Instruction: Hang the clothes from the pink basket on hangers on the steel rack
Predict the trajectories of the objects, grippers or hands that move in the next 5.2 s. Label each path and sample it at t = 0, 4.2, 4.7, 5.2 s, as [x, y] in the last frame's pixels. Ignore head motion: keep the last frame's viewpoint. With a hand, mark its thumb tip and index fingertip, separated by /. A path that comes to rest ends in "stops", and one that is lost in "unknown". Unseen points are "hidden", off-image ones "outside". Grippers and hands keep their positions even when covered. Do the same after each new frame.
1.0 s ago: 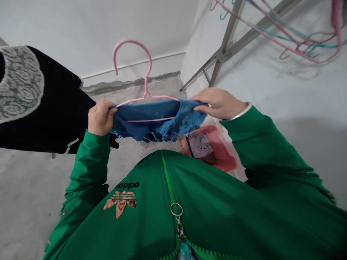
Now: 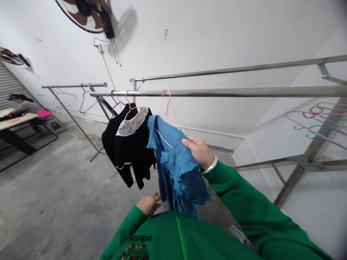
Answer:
blue ruffled blouse: [176, 166] [165, 140] stops
pink hanger: [166, 121] [148, 109] stops
light gray shirt: hidden [273, 219] [295, 221] [268, 207]
left hand: [160, 206]/[162, 201] [169, 216]/[179, 210] [240, 218]/[243, 201] [214, 151]/[206, 157]

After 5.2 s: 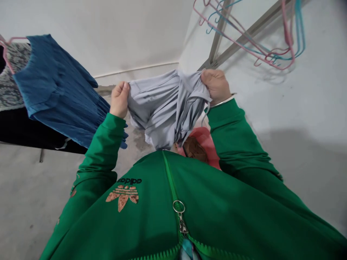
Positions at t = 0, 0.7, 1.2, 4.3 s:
light gray shirt: [165, 107] [147, 98] [153, 98] [185, 110]
left hand: [129, 81]/[129, 93] [104, 82]/[116, 74] [119, 88]/[126, 86] [151, 113]/[152, 109]
right hand: [203, 75]/[204, 87] [189, 70]/[193, 83] [190, 59]/[188, 75] unknown

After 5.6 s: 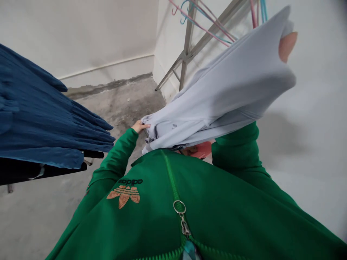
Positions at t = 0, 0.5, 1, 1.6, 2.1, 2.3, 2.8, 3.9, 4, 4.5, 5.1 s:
light gray shirt: [222, 94] [157, 113] [137, 116] [125, 140] [116, 139] [121, 137] [120, 121] [114, 118] [117, 120] [125, 120] [125, 119]
pink hanger: hidden outside outside outside outside outside [203, 41] [166, 124] [166, 124] [164, 119] [165, 122]
left hand: [151, 127]/[153, 122] [108, 123]/[103, 117] [98, 126]/[98, 126] [105, 124]/[108, 123] [102, 125]/[101, 120] [106, 121]/[103, 115] [80, 96]/[90, 95] [94, 90]/[104, 92] [96, 92]/[106, 94] [98, 90]/[106, 91] [108, 90]/[118, 92]

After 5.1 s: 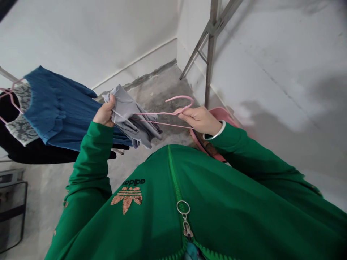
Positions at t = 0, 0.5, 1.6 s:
light gray shirt: [133, 118] [157, 122] [136, 111]
pink hanger: [173, 117] [169, 105] [137, 63]
left hand: [115, 94]/[124, 94] [146, 112]/[149, 109] [120, 103]/[117, 99]
right hand: [177, 117]/[170, 119] [171, 99]/[171, 100] unknown

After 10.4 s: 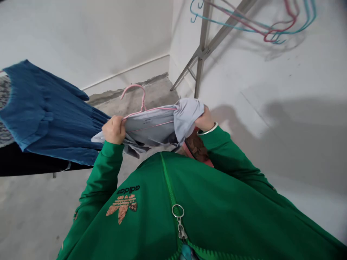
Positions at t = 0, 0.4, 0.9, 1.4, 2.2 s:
light gray shirt: [155, 127] [150, 123] [143, 118] [158, 132] [112, 116]
pink hanger: [144, 113] [128, 110] [129, 101] [132, 110] [21, 54]
left hand: [126, 121]/[124, 122] [109, 119]/[109, 122] [105, 111]/[107, 112] [108, 108]/[111, 107] [123, 150]/[126, 146]
right hand: [188, 106]/[186, 105] [210, 94]/[202, 96] [181, 103]/[178, 91] [184, 126]/[182, 131] [97, 106]/[106, 110]

